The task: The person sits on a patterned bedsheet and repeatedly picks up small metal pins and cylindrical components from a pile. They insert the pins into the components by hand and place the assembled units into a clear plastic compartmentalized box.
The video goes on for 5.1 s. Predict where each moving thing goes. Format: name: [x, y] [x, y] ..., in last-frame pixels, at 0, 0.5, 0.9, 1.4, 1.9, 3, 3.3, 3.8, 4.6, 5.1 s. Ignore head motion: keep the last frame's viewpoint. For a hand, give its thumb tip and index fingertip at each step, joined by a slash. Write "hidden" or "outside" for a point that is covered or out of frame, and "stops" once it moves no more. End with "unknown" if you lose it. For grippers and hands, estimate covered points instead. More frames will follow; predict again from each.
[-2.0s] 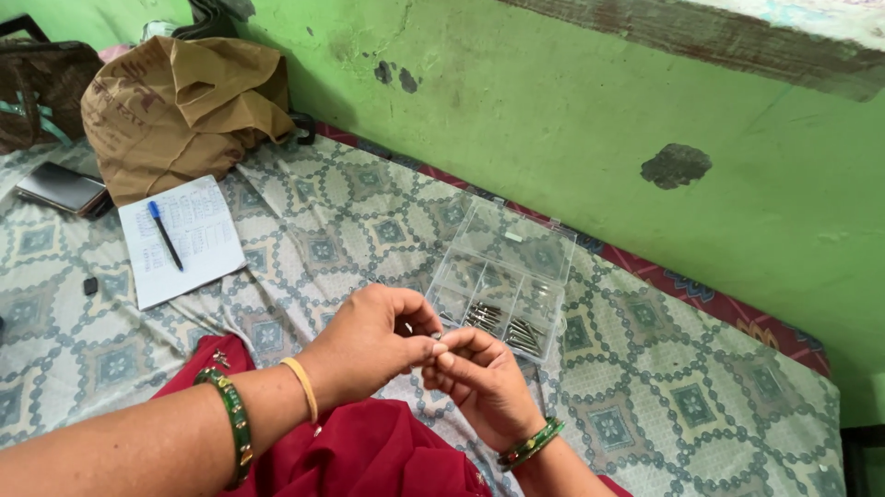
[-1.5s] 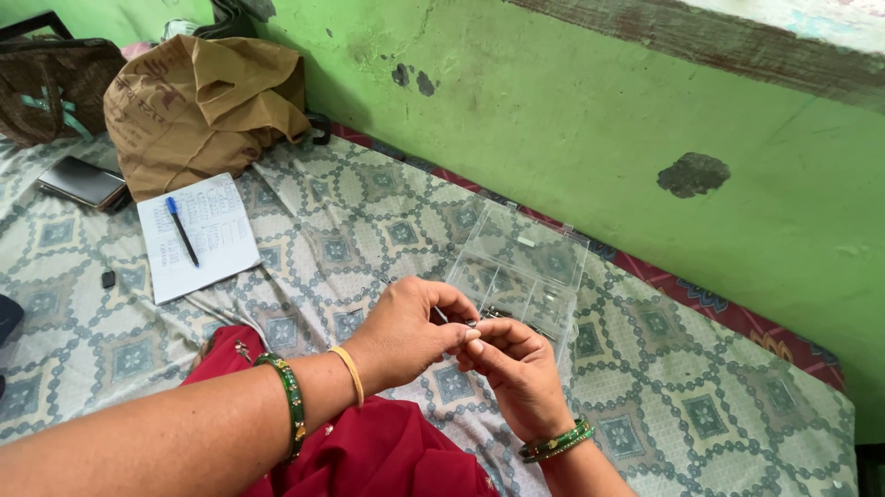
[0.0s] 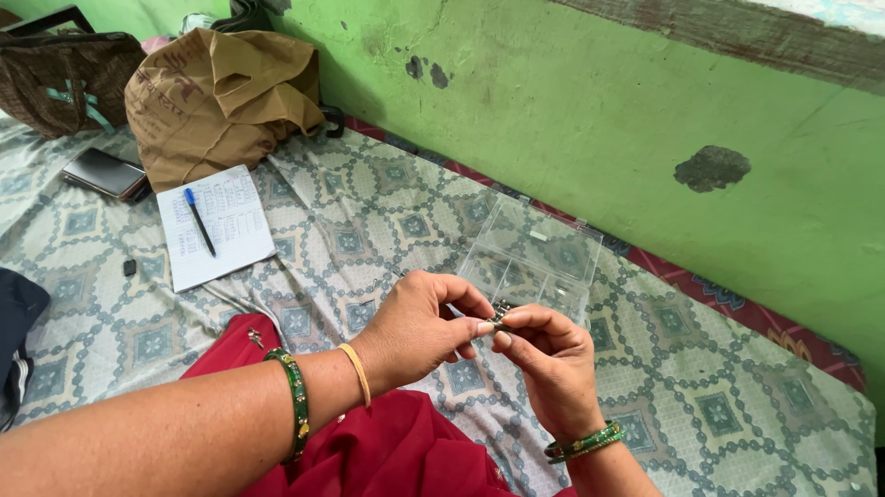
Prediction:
small dark metal cylindrical component: [498, 324] [488, 320] [483, 319] [494, 316] [488, 320] [490, 319] [493, 320] [482, 328] stops
right hand: [507, 339]/[510, 320] [511, 337]/[509, 318] [506, 338]/[504, 324] [521, 315]/[509, 300] [513, 329]/[503, 296] [518, 322]/[509, 302] [519, 321]/[514, 303] stops

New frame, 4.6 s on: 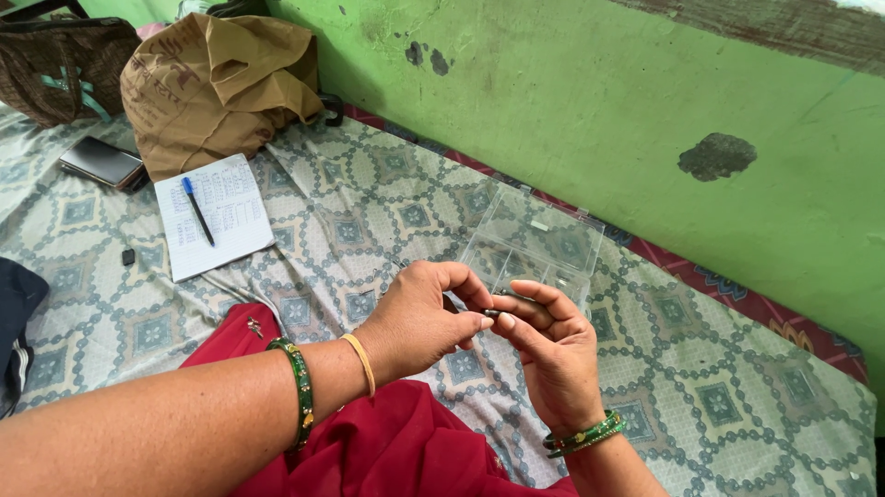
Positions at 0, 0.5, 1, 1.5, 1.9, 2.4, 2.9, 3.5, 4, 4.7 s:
small dark metal cylindrical component: [492, 313] [496, 312] [497, 316] [496, 317] [497, 308] [485, 300] [481, 297] [482, 255] [466, 263] hidden
left hand: [487, 319]/[485, 311] [494, 320]/[492, 313] [497, 326]/[500, 317] [497, 327]/[503, 317] [493, 315]/[495, 311] [482, 305]/[473, 315] [441, 302]/[443, 308] [424, 297]/[426, 302] [424, 297]/[426, 304] [429, 303]/[430, 308]
right hand: [513, 319]/[516, 285] [518, 317]/[518, 289] [512, 320]/[507, 292] [512, 321]/[511, 292] [515, 319]/[514, 292] [509, 314]/[500, 299] [504, 306]/[496, 300] [501, 278]/[502, 256] [457, 335]/[442, 324] [445, 328]/[438, 316]

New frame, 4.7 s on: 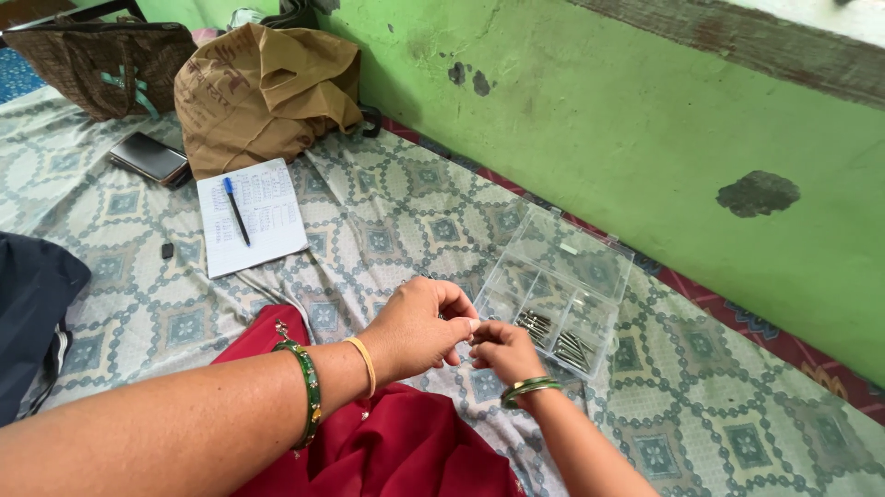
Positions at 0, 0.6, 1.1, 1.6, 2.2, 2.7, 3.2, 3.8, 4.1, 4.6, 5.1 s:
small dark metal cylindrical component: [473, 340] [536, 342] [550, 349] [561, 354] [558, 353] [563, 353] [564, 352] [562, 355] [563, 357] [567, 359] [573, 352]
left hand: [471, 323]/[472, 328] [514, 350]/[514, 350] [523, 346]/[523, 349] [532, 350]/[527, 348] [534, 354]/[531, 348] [533, 351]/[535, 345] [525, 343]/[539, 346] [526, 345]/[543, 349] [524, 345]/[537, 358] [529, 345]/[538, 368] [536, 343]/[536, 357]
right hand: [475, 346]/[469, 334] [544, 342]/[537, 327] [550, 349]/[541, 335] [554, 346]/[540, 341] [554, 349]/[543, 337] [549, 356]/[553, 338] [543, 359]/[565, 322] [542, 362]/[571, 320] [542, 363]/[569, 321] [537, 365]/[544, 343] [541, 354]/[555, 329]

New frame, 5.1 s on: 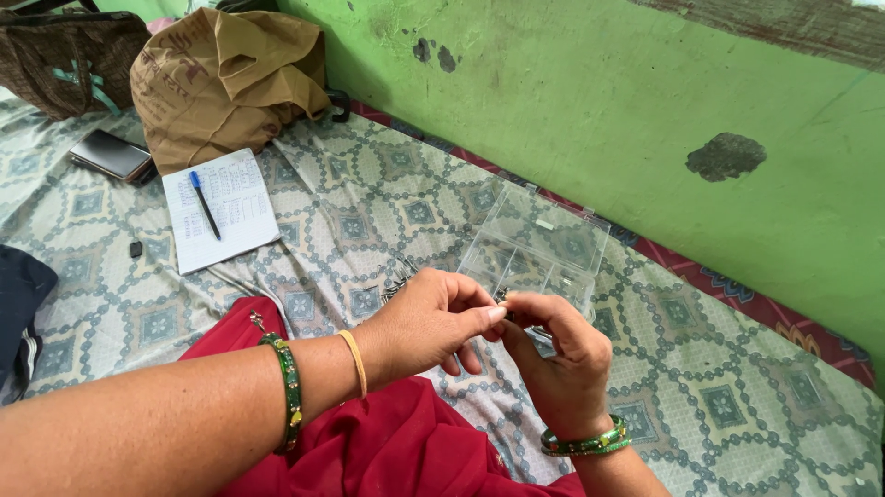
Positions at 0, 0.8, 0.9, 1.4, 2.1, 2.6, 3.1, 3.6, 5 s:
small dark metal cylindrical component: [507, 313] [499, 317] [498, 319] [493, 325] [494, 319] [507, 312] [535, 307] [519, 295] hidden
left hand: [494, 313]/[497, 327] [490, 299]/[494, 323] [490, 299]/[495, 325] [494, 305]/[504, 333] [495, 303]/[506, 328] [500, 310]/[513, 327] [507, 327]/[514, 343] [489, 302]/[499, 319] [402, 303]/[406, 311]
right hand: [500, 324]/[512, 298] [501, 336]/[531, 282] [499, 337]/[530, 283] unknown

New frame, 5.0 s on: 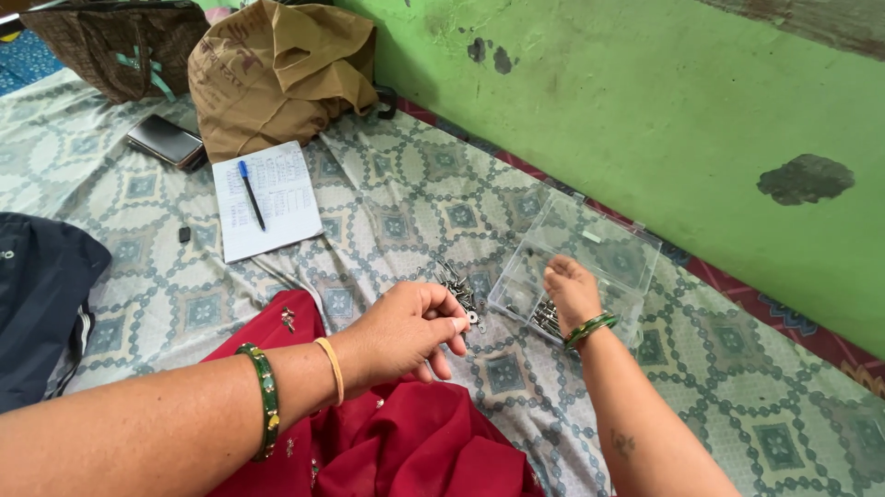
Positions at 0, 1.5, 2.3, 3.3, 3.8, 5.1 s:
small dark metal cylindrical component: hidden [500, 313] [561, 349] [578, 349] [575, 353] [569, 348]
left hand: [461, 322]/[464, 330] [491, 322]/[491, 328] [562, 364]/[553, 346] [557, 360]/[578, 342] [589, 383]/[559, 350] [557, 338]/[554, 338]
right hand: [548, 269]/[550, 257] [496, 320]/[497, 300] [583, 350]/[572, 336] [598, 351]/[572, 356] [599, 349]/[571, 338] [587, 360]/[588, 324]

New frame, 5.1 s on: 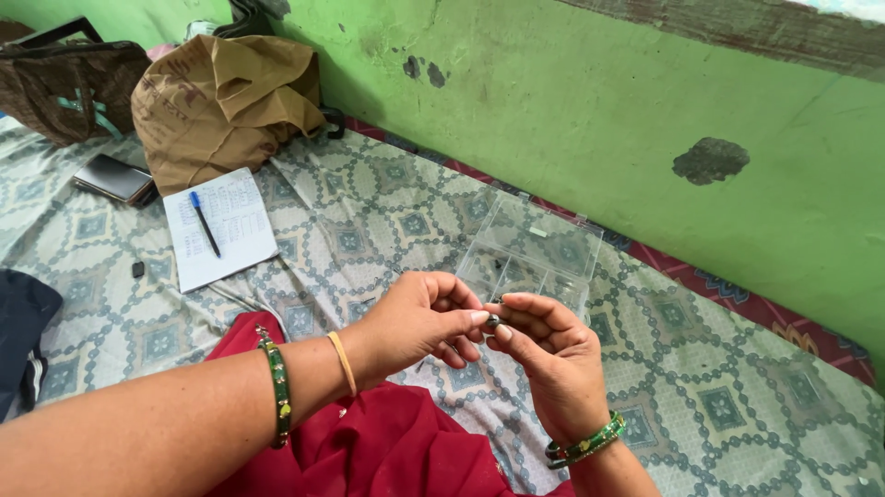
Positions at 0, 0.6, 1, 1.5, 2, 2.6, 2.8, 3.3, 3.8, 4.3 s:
left hand: [478, 312]/[479, 314] [480, 314]/[484, 319] [483, 318]/[484, 321] [483, 312]/[482, 325] [481, 311]/[482, 323] [481, 313]/[482, 324] [480, 312]/[482, 323] [483, 316]/[482, 331] [483, 315]/[481, 325] [482, 305]/[479, 334]

